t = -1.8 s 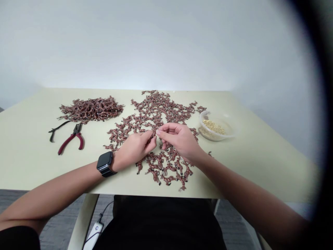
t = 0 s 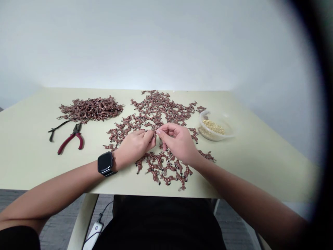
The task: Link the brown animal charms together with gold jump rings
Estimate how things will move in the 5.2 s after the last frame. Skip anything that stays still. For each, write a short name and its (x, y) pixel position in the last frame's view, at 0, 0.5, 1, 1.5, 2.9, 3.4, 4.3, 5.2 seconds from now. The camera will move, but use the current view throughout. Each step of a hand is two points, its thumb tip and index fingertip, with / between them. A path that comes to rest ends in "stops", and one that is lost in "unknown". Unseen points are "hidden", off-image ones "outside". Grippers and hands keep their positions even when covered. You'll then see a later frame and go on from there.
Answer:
right hand: (157, 131)/(158, 135) (157, 132)/(158, 135) (158, 133)/(157, 135) (161, 132)/(157, 133) (160, 133)/(157, 134) (162, 130)/(159, 130) (161, 129)/(158, 136) (163, 124)/(160, 132)

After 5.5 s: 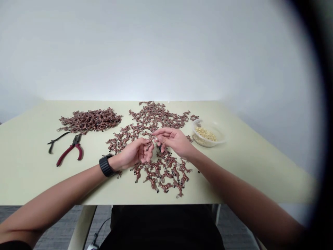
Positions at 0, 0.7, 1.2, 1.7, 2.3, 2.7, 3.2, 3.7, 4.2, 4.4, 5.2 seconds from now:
left hand: (150, 140)/(150, 152) (152, 141)/(154, 140) (155, 144)/(154, 139) (154, 144)/(155, 142) (155, 144)/(154, 141) (154, 144)/(153, 141) (154, 144)/(154, 142) (154, 144)/(154, 142) (154, 144)/(154, 142) (154, 144)/(154, 143) (154, 144)/(156, 145)
right hand: (157, 139)/(153, 136) (155, 141)/(155, 140) (156, 140)/(156, 139) (196, 113)/(194, 114) (202, 131)/(198, 129) (202, 132)/(198, 128) (201, 130)/(197, 126) (198, 128)/(195, 127) (198, 128)/(197, 127) (200, 127)/(198, 127) (162, 134)/(161, 134)

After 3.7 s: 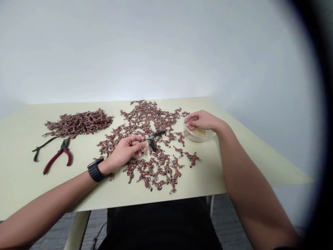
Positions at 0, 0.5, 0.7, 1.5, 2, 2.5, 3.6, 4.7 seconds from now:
small gold jump ring: hidden hidden hidden (150, 134) (146, 137) (146, 139) stops
left hand: (146, 143)/(147, 141) (146, 143)/(146, 142) (146, 144)/(146, 142) (146, 143)/(148, 144) (145, 142)/(148, 142) (146, 143)/(150, 144) (147, 145)/(148, 153) (147, 145)/(148, 153)
right hand: (189, 125)/(186, 124) (189, 124)/(188, 124) (191, 124)/(189, 124) (153, 133)/(152, 133) (150, 135)/(149, 136) (150, 139)/(150, 140) (147, 140)/(147, 143) (146, 141)/(147, 144)

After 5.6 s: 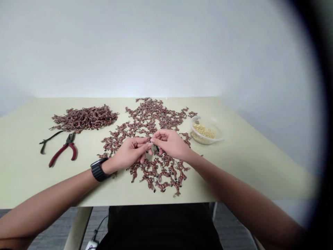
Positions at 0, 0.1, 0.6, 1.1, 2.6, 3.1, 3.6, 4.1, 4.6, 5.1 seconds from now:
black-handled pliers: (158, 145) (158, 145) (158, 145) (158, 145) (158, 145) (161, 130) (152, 135) (152, 137) (153, 136) (158, 133)
brown animal charm: (149, 142) (149, 141) (149, 141) (149, 141) (148, 137) (146, 140) (146, 140) (147, 140) (147, 139) (141, 131)
left hand: (152, 145)/(152, 154) (151, 144)/(152, 153) (152, 146)/(151, 151) (152, 144)/(152, 154) (151, 141)/(150, 146) (150, 140)/(148, 143) (150, 140)/(146, 150) (151, 142)/(145, 152) (148, 137)/(147, 148) (141, 130)/(147, 135)
right hand: (151, 140)/(153, 142) (153, 139)/(153, 141) (151, 141)/(153, 145) (153, 140)/(153, 143) (162, 129)/(164, 133) (166, 130)/(167, 133) (163, 124)/(161, 133) (150, 148)/(153, 125) (152, 139)/(152, 133) (157, 136)/(157, 130)

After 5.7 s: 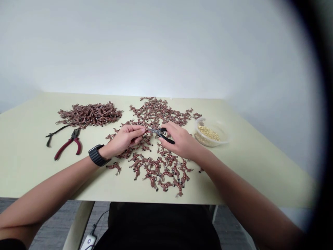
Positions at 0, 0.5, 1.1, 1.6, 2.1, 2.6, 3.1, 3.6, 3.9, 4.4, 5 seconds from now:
left hand: (145, 129)/(142, 139) (146, 131)/(143, 140) (146, 135)/(150, 126) (146, 128)/(151, 129) (146, 130)/(149, 134) (144, 137)/(148, 123) (147, 130)/(148, 128) (147, 131)/(149, 130) (148, 136)/(150, 123) (147, 130)/(151, 125) (146, 134)/(150, 122)
right hand: (162, 138)/(159, 131) (161, 139)/(159, 131) (159, 135)/(162, 143) (162, 134)/(163, 132) (162, 136)/(161, 132) (160, 133)/(159, 143) (162, 135)/(162, 131) (162, 137)/(160, 131) (161, 134)/(162, 142) (161, 136)/(161, 133) (160, 135)/(161, 141)

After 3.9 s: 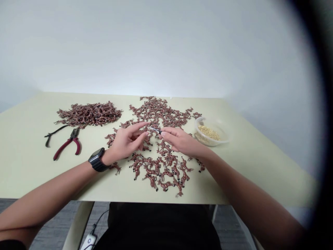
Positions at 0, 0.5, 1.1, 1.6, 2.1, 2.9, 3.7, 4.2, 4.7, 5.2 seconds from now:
left hand: (147, 136)/(149, 123) (146, 130)/(150, 124) (145, 134)/(149, 122) (146, 130)/(151, 128) (145, 129)/(150, 131) (146, 131)/(151, 130) (147, 132)/(152, 127) (147, 131)/(152, 129) (142, 138)/(148, 127) (144, 128)/(145, 135)
right hand: (161, 134)/(162, 141) (161, 135)/(161, 133) (160, 135)/(160, 140) (161, 134)/(162, 133) (161, 138)/(160, 133) (162, 137)/(164, 138) (160, 136)/(163, 138) (161, 137)/(164, 138) (160, 133)/(160, 145) (160, 137)/(160, 134)

